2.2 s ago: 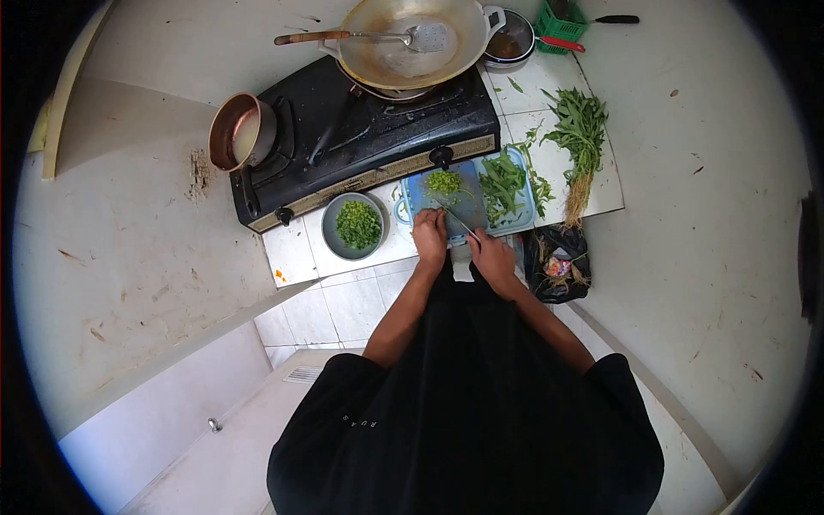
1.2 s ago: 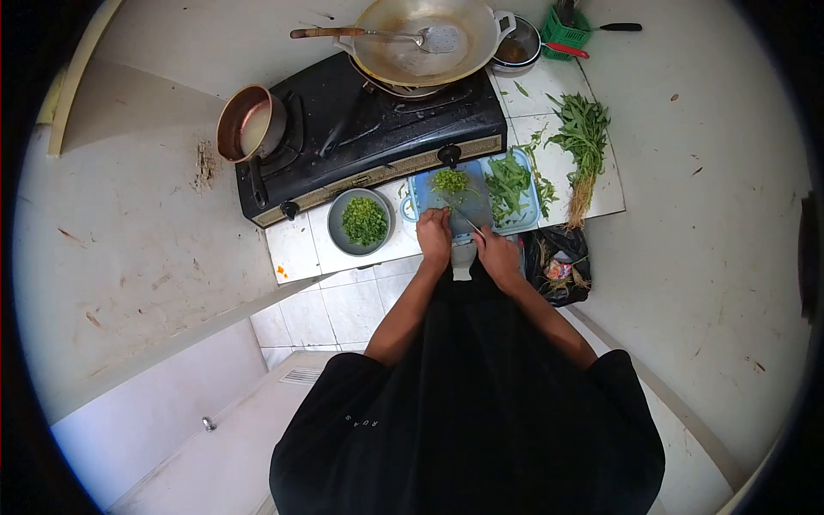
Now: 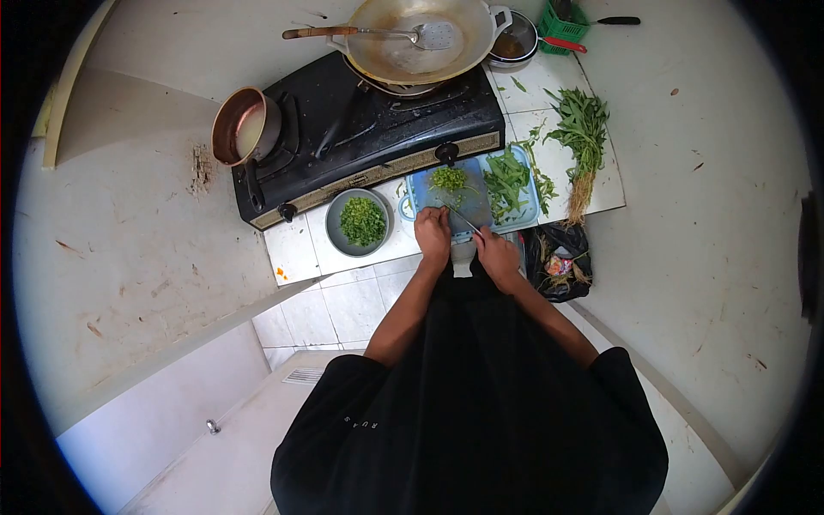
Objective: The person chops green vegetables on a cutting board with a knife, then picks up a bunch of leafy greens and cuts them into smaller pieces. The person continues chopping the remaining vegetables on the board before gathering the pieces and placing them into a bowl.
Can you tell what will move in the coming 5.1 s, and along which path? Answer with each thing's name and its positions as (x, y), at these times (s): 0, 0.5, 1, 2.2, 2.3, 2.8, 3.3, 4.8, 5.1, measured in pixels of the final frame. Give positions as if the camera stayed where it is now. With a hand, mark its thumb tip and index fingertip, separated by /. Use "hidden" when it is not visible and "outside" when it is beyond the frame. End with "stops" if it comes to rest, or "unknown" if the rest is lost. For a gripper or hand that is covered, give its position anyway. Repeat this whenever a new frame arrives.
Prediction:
kitchen knife: (469, 223) (467, 216) (467, 222) (462, 210) (464, 210) (465, 212) (459, 208) (460, 208) (465, 218)
right hand: (475, 232)/(486, 234) (473, 225)/(482, 228) (475, 234)/(484, 235) (469, 220)/(478, 224) (470, 221)/(479, 226) (472, 224)/(481, 227) (465, 217)/(475, 219) (466, 218)/(476, 220) (473, 231)/(481, 233)

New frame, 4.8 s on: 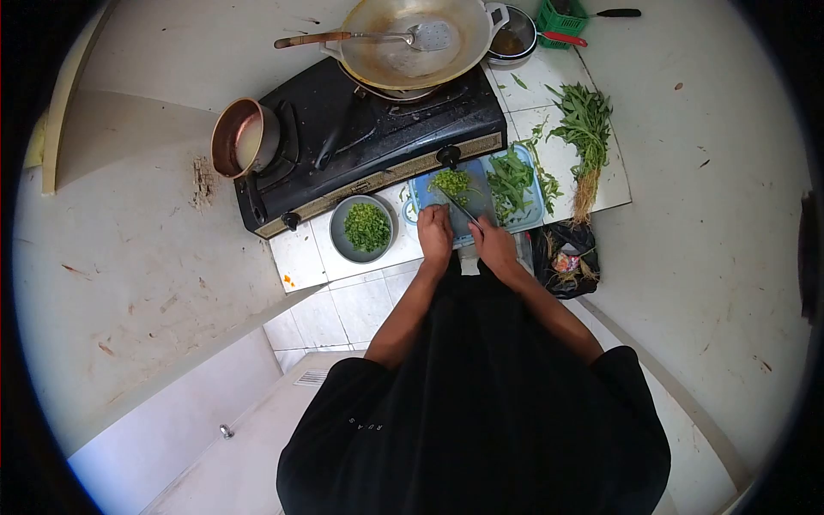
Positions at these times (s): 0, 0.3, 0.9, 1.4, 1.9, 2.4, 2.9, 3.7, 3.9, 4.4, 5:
right hand: (470, 222)/(481, 223) (477, 235)/(486, 236) (472, 232)/(482, 233) (472, 233)/(480, 234) (472, 233)/(481, 235) (469, 229)/(479, 229) (476, 237)/(487, 237) (472, 242)/(482, 241) (467, 234)/(478, 235) (472, 237)/(481, 237) (460, 228)/(471, 228)

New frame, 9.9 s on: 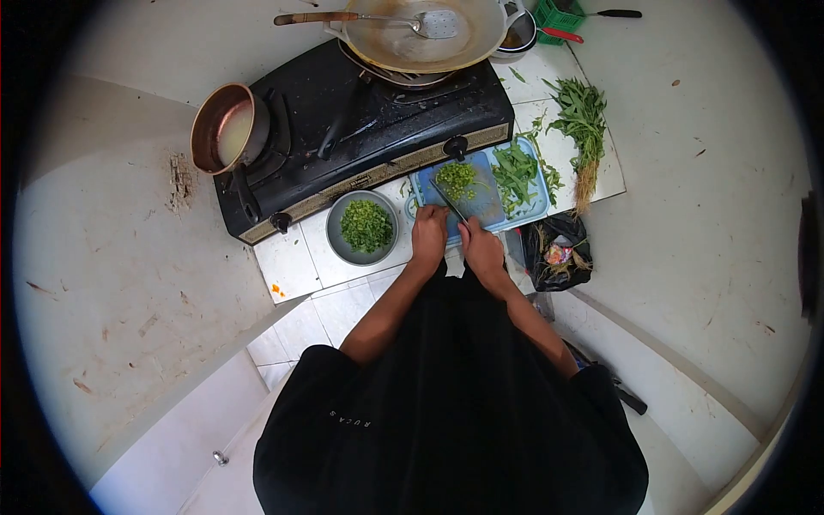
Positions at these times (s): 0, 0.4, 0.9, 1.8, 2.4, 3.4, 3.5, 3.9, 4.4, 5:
kitchen knife: (455, 210) (461, 219) (457, 216) (459, 221) (448, 208) (470, 211) (474, 221) (469, 209) (515, 208) (533, 207)
small bunch of green stems: (445, 209) (446, 209) (446, 211) (442, 209) (441, 209) (439, 202) (432, 201) (431, 205) (500, 193) (503, 191)
left hand: (444, 212)/(446, 206) (444, 210)/(443, 206) (444, 212)/(444, 209) (441, 210)/(441, 206) (439, 212)/(440, 208) (435, 202)/(436, 194) (432, 200)/(430, 194) (431, 206)/(431, 200) (499, 193)/(499, 189) (503, 198)/(502, 192)
right hand: (461, 222)/(471, 225) (469, 235)/(476, 237) (463, 230)/(473, 231) (467, 237)/(473, 238) (452, 217)/(461, 219) (478, 226)/(484, 228) (485, 233)/(490, 233) (478, 219)/(485, 218) (517, 226)/(517, 228) (532, 226)/(532, 228)

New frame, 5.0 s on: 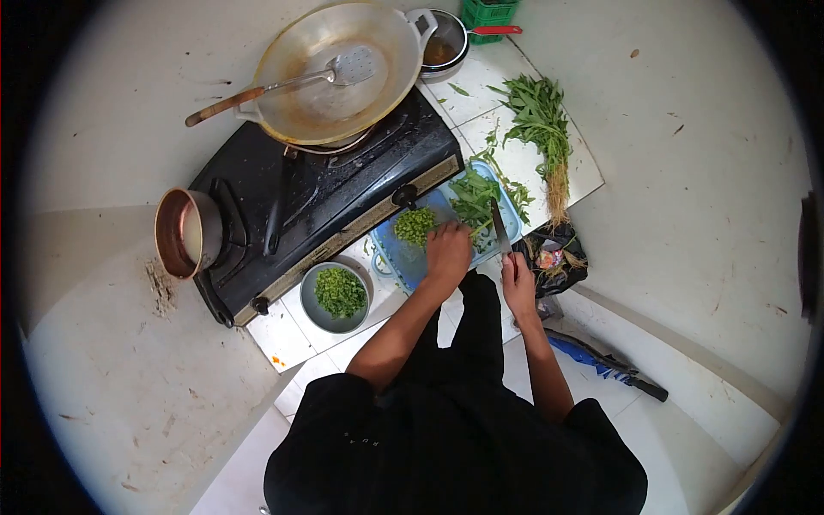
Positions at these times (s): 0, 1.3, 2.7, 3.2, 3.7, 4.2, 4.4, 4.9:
kitchen knife: (502, 236) (444, 253) (447, 268) (442, 272) (440, 277) (431, 264) (434, 268) (427, 264)
small bunch of green stems: (466, 228) (399, 273) (415, 264) stops
left hand: (467, 236)/(466, 229) (401, 278)/(400, 267) (418, 267)/(417, 260) stops
right hand: (504, 257)/(506, 257) (456, 265)/(463, 262) (456, 282)/(465, 277) (454, 289)/(463, 285) (450, 291)/(461, 290) (438, 275)/(448, 274) (444, 285)/(454, 280) (431, 274)/(443, 274)

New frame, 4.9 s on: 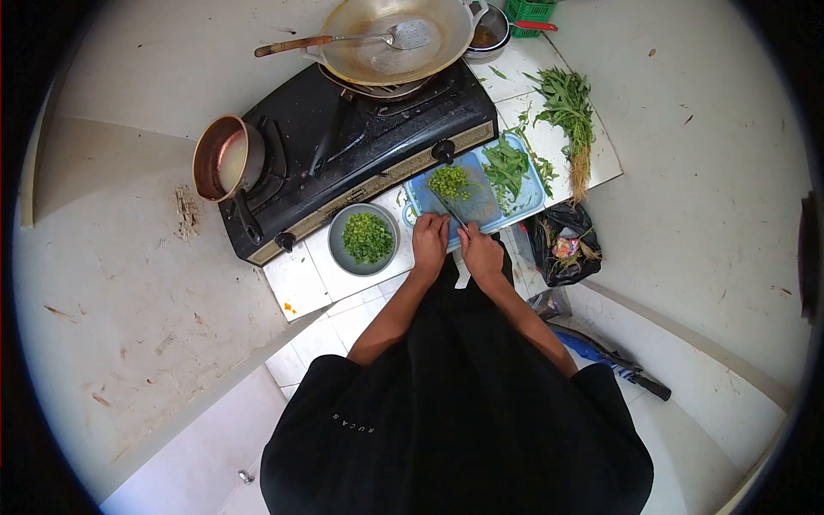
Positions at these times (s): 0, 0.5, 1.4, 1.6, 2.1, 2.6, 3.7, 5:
right hand: (459, 227)/(470, 230) (468, 242)/(479, 243) (465, 240)/(476, 243) (460, 232)/(471, 236) (467, 236)/(477, 238) (455, 226)/(467, 230) stops

